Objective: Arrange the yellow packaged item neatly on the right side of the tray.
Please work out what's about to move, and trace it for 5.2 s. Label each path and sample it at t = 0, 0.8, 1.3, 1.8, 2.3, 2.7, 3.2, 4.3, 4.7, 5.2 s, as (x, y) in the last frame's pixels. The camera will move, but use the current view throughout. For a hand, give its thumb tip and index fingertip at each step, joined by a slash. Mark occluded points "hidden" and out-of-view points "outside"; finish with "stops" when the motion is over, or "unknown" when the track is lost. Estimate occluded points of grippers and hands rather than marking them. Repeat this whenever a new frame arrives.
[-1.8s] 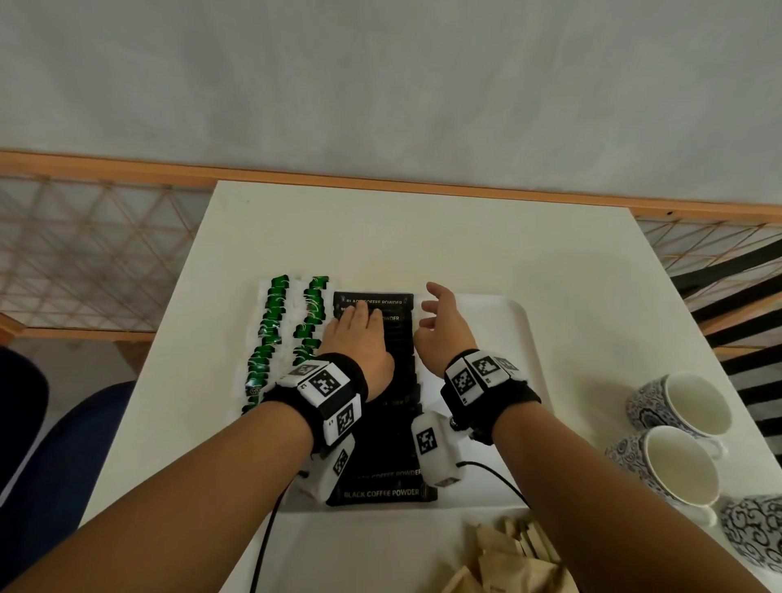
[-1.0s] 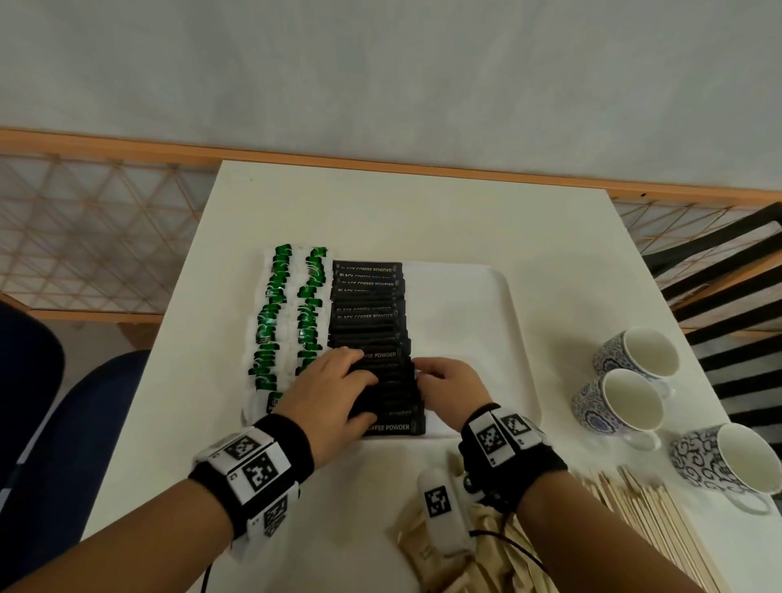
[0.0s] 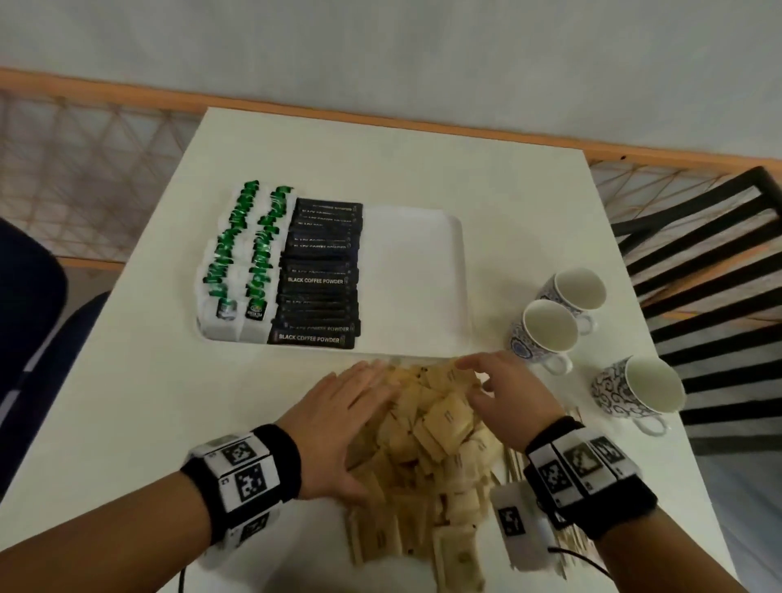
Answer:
pile of yellow sugar packets: (422, 459) (424, 456) (399, 441) (369, 427) (374, 432) (368, 434) (370, 433) (363, 428) (372, 419) (361, 415)
left hand: (382, 499)/(401, 376) (424, 535)/(437, 406) (354, 530)/(336, 395) (330, 462)/(312, 383) (349, 519)/(299, 413) (311, 479)/(294, 412) (363, 511)/(344, 393) (422, 553)/(417, 463) (439, 551)/(434, 470) (445, 516)/(441, 475)
right hand: (469, 386)/(454, 362) (431, 535)/(447, 403) (450, 525)/(451, 401) (405, 465)/(399, 394) (422, 428)/(450, 362) (410, 423)/(423, 379) (386, 466)/(420, 370) (439, 443)/(446, 408) (452, 416)/(464, 384) (440, 388)/(449, 369)

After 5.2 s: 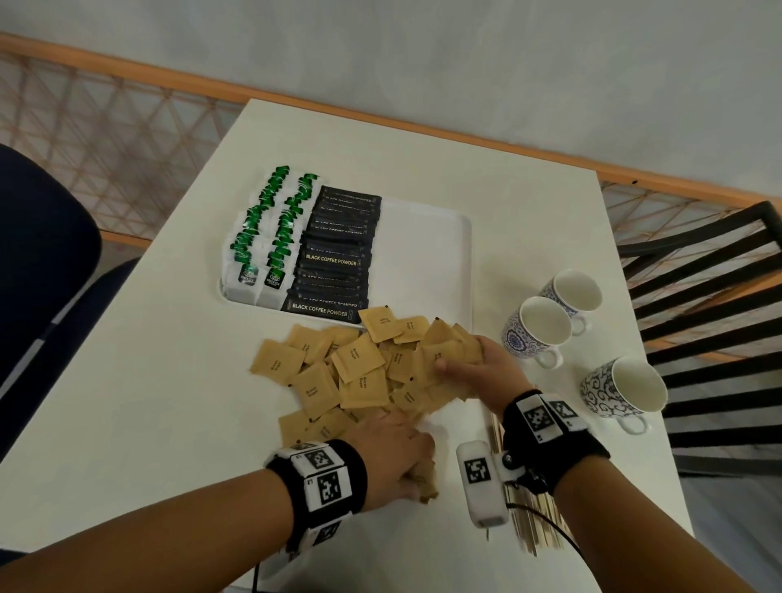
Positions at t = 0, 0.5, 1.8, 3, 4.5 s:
pile of yellow sugar packets: (360, 379) (372, 418) stops
handful of yellow sugar packets: hidden (425, 334) (426, 340) (359, 289) (341, 202)
left hand: (428, 479)/(428, 444) (362, 326)/(348, 329) (409, 309)/(414, 294) (376, 265)/(381, 257) (345, 203)/(347, 184)
right hand: (436, 364)/(445, 350) (417, 330)/(424, 316) (432, 361)/(438, 335) (365, 280)/(385, 272) (399, 201)/(406, 190)

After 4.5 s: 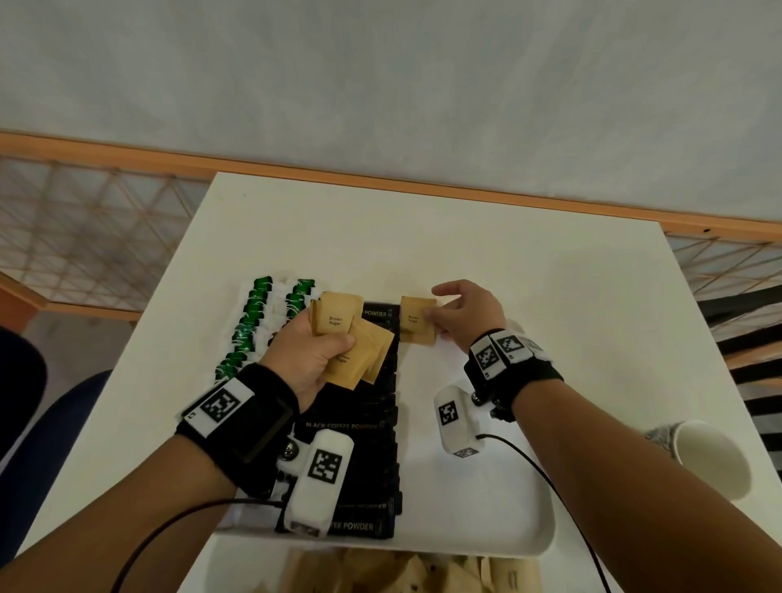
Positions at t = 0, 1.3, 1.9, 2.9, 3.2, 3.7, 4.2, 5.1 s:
handful of yellow sugar packets: (348, 339) (362, 340) (367, 342) (356, 323) (360, 329) (365, 333) hidden hidden
yellow sugar packet: hidden (461, 330) (452, 322) (450, 307) stops
yellow sugar packet: hidden hidden hidden hidden (376, 331) (392, 340) (457, 334) (451, 326)
yellow sugar packet: hidden hidden hidden hidden hidden (354, 329) (378, 329) (408, 337)
left hand: (353, 339)/(353, 311) (369, 340)/(376, 323) (374, 340)/(379, 320) (356, 319)/(368, 308) (369, 332)/(365, 319) (388, 340)/(380, 321) (382, 337)/(367, 318) (395, 347)/(391, 328)
right hand: (424, 309)/(431, 292) (466, 318)/(467, 291) (457, 309)/(462, 288) (434, 325)/(427, 329) (426, 329)/(433, 306) (404, 326)/(404, 328) (470, 328)/(467, 326) (412, 355)/(420, 352)

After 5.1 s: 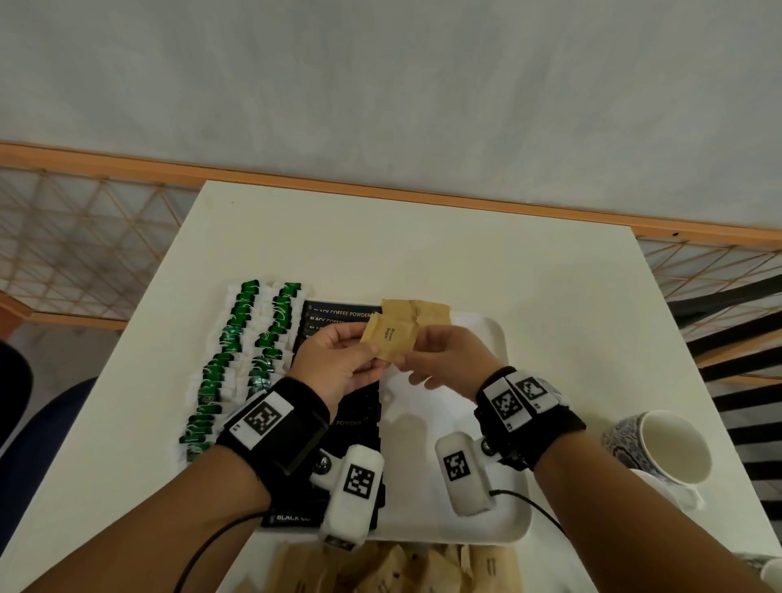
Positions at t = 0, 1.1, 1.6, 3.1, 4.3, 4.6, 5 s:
handful of yellow sugar packets: hidden hidden hidden outside outside (338, 579) (338, 439)
yellow sugar packet: (390, 336) (400, 353) stops
yellow sugar packet: hidden hidden hidden hidden outside (459, 550) (447, 376)
left hand: (377, 346)/(374, 327) (347, 342)/(351, 332) (355, 409)/(360, 402) outside/(407, 592) outside (344, 570)/(336, 527) (339, 425)/(332, 402)
right hand: (393, 353)/(401, 350) (408, 337)/(416, 335) (429, 416)/(428, 414) outside outside (462, 543)/(452, 530) (461, 368)/(450, 352)

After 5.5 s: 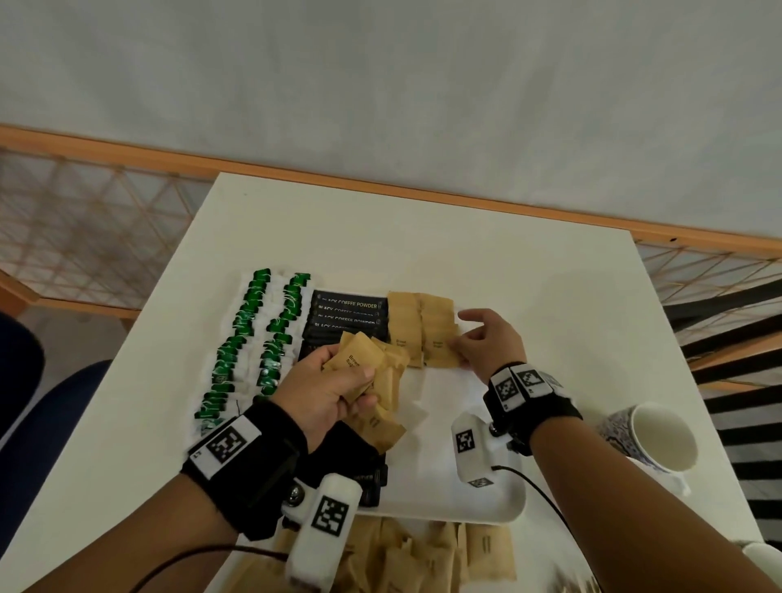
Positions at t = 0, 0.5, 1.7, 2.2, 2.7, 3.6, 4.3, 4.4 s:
handful of yellow sugar packets: (370, 379) (369, 379) (342, 373) (344, 373) (355, 369) (355, 365) (346, 350) (347, 351)
yellow sugar packet: hidden hidden hidden hidden (383, 362) (395, 358) (447, 362) (447, 367)
left hand: (372, 367)/(366, 348) (373, 366)/(366, 347) (341, 358)/(339, 342) (343, 356)/(341, 341) (360, 360)/(356, 344) (369, 355)/(367, 340) (357, 343)/(369, 336) (359, 345)/(369, 338)
right hand: (452, 338)/(457, 317) (444, 335)/(452, 317) (420, 345)/(414, 328) (412, 345)/(417, 329) (378, 374)/(385, 370) (404, 358)/(411, 325) (468, 366)/(459, 358) (468, 367)/(460, 366)

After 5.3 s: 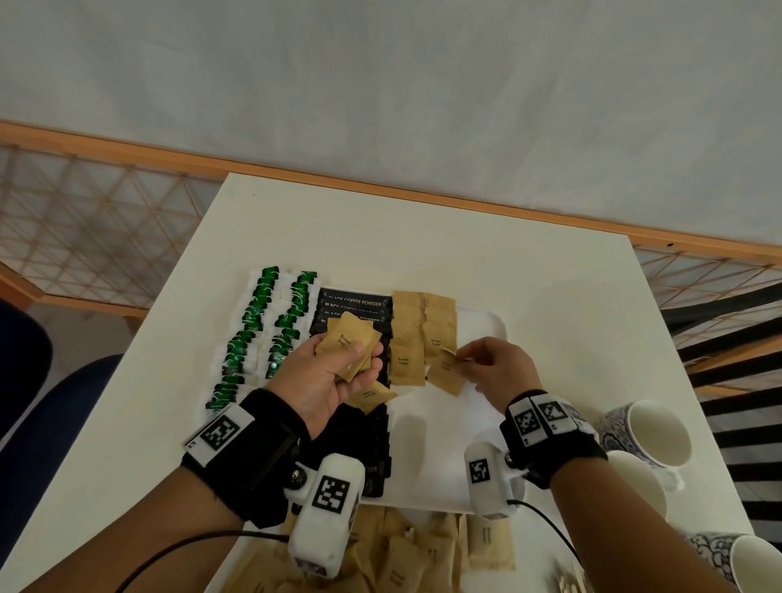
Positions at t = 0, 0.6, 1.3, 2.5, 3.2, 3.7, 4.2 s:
yellow sugar packet: (447, 372) (442, 361) hidden hidden hidden (441, 349) (441, 349)
yellow sugar packet: (371, 396) (374, 390) (375, 383) (406, 380) (413, 388) stops
yellow sugar packet: hidden hidden hidden hidden (385, 360) (446, 378) (442, 377)
yellow sugar packet: hidden hidden hidden hidden (350, 351) (367, 359) (377, 361)
left hand: (363, 342)/(371, 336) (364, 342)/(374, 338) (363, 333)/(374, 330) (344, 346)/(353, 335) (378, 368)/(373, 348) (363, 352)/(374, 342) (370, 369)/(382, 351)
right hand: (456, 363)/(458, 355) (447, 351)/(447, 335) (396, 358)/(389, 355) (414, 361)/(405, 354) (391, 361)/(394, 366) (454, 374)/(458, 374) (449, 369)/(462, 366)

